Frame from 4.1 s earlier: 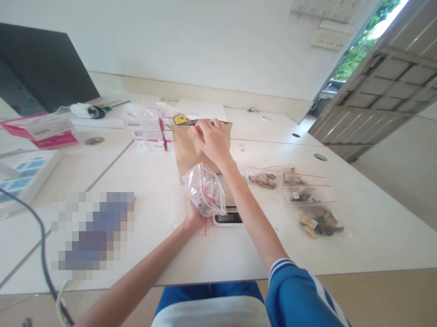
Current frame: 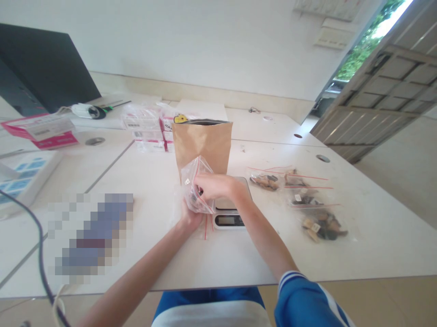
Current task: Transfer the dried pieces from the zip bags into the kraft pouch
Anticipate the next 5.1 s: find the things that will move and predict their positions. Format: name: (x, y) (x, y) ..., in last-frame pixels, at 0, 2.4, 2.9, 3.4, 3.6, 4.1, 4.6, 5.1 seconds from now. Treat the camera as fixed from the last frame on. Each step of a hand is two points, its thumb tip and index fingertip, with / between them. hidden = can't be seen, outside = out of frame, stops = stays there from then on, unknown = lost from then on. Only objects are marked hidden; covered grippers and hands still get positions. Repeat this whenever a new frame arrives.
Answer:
clear zip bag with red seal: (197, 186) (201, 185) (201, 186) (205, 193) (218, 192) (201, 200) (195, 199) (187, 212)
small bunch of dark dried pieces: (200, 191) (203, 125) hidden hidden hidden hidden hidden hidden
left hand: (194, 188)/(197, 184) (193, 187)/(196, 187) (196, 185)/(199, 187) (191, 182)/(199, 187) (189, 178)/(212, 184) (191, 178)/(194, 191) (183, 184)/(185, 191) (196, 202)/(195, 190)
right hand: (202, 201)/(198, 200) (198, 123)/(197, 127) (198, 124)/(197, 117) (210, 167)/(216, 174) (226, 160)/(223, 170) (231, 181)/(224, 183) (224, 220)/(216, 212) (261, 185)/(258, 178)

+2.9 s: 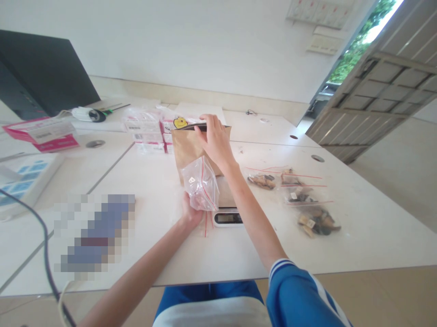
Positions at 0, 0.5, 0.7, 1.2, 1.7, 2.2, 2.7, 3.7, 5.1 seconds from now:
clear zip bag with red seal: (201, 184) (205, 189) (217, 187) (203, 193) (196, 194) (178, 207) stops
clear zip bag with red seal: (262, 180) (262, 180) (262, 180) (262, 180) (262, 180) (260, 180) (263, 184) (219, 210) (217, 196)
left hand: (196, 185)/(199, 186) (191, 182)/(199, 186) (190, 178)/(211, 183) (191, 177)/(194, 190) (184, 183)/(186, 190) (196, 200)/(195, 190) (206, 205)/(201, 190) (215, 201)/(217, 212) (192, 186)/(210, 180)
right hand: (197, 126)/(197, 120) (210, 166)/(215, 174) (224, 160)/(222, 170) (230, 179)/(223, 182) (223, 216)/(216, 209) (258, 185)/(256, 178) (273, 180)/(267, 181) (212, 211)/(222, 225) (235, 171)/(235, 191)

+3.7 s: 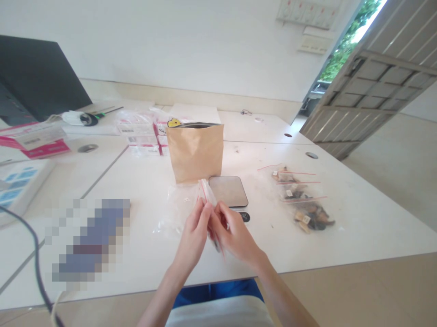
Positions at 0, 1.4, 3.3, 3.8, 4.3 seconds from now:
clear zip bag with red seal: (211, 211) (208, 196) hidden (193, 190) (195, 187)
bunch of curled brown dried pieces: hidden (198, 203) (193, 194) (196, 181) (207, 136)
left hand: (210, 202)/(213, 213) (186, 188)/(204, 180) unknown
right hand: (208, 211)/(218, 225) (228, 171)/(229, 190) (195, 208)/(190, 199) (193, 187)/(186, 183) (202, 136)/(201, 127)

